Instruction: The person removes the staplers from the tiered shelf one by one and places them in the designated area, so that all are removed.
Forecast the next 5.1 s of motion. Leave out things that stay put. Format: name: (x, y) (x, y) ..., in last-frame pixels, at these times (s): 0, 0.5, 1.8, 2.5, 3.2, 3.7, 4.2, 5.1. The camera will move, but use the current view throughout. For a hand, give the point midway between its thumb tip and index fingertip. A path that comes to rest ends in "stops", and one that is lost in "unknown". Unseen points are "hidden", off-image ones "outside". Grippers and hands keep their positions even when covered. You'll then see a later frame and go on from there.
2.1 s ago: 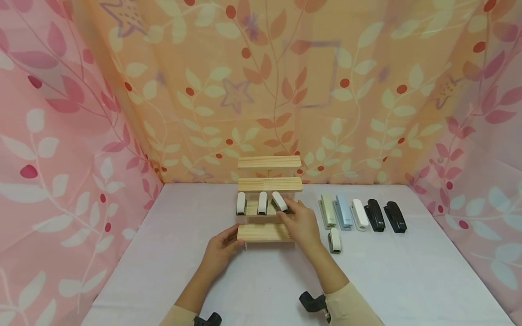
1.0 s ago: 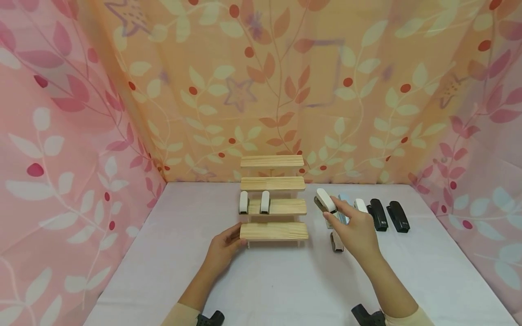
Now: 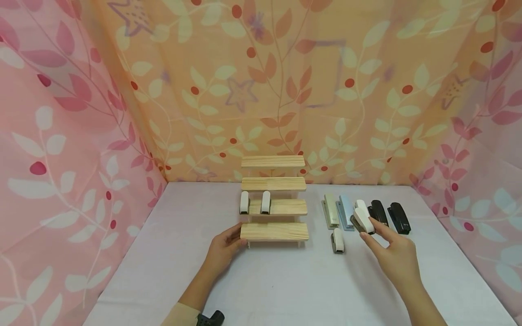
small white stapler: (362, 222) (367, 230) (359, 237) (358, 240) stops
right hand: (366, 227) (370, 234) (362, 242) (358, 245) (358, 241) (351, 222) (322, 210) (280, 204)

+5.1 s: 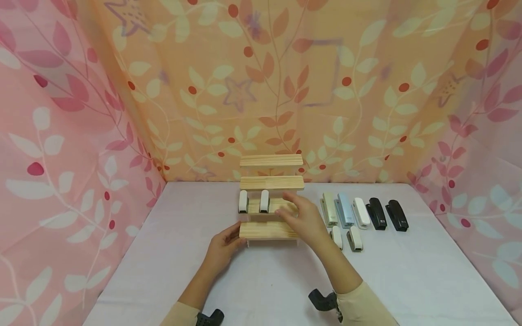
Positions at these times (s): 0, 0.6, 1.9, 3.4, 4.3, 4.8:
small white stapler: (264, 201) (264, 201) (270, 201) (348, 210) (375, 222) (377, 229)
right hand: (278, 203) (265, 205) (269, 204) (354, 218) (379, 227) (379, 233)

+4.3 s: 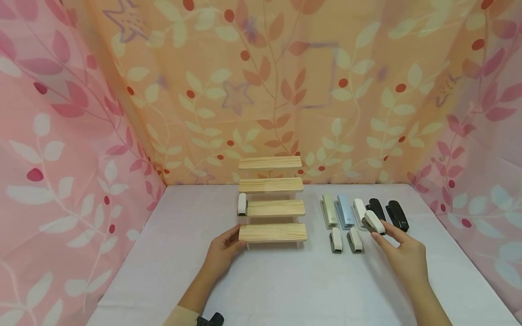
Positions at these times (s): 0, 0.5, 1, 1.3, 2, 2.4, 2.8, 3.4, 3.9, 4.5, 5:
small white stapler: (374, 223) (376, 230) (374, 236) (374, 237) (373, 239) stops
right hand: (378, 228) (379, 234) (377, 240) (377, 241) (373, 247) (373, 246) (377, 233) (352, 207) (310, 198) (275, 199) (254, 204)

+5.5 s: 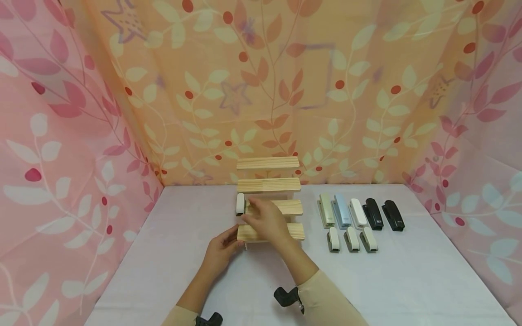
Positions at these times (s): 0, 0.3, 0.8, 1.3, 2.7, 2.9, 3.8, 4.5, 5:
small white stapler: (240, 204) (240, 204) (240, 203) (241, 204) (274, 201) (282, 201) (358, 210) (385, 223) (388, 231)
right hand: (243, 208) (240, 209) (238, 208) (238, 209) (275, 206) (283, 206) (363, 217) (390, 229) (392, 236)

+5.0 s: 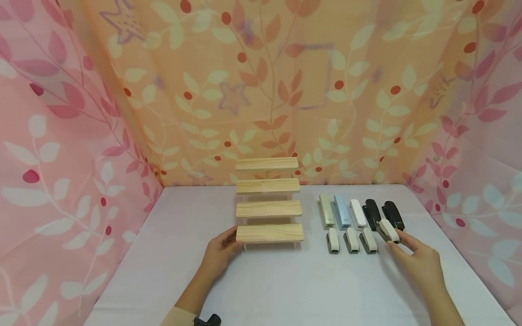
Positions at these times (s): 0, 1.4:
right hand: (392, 237) (390, 247)

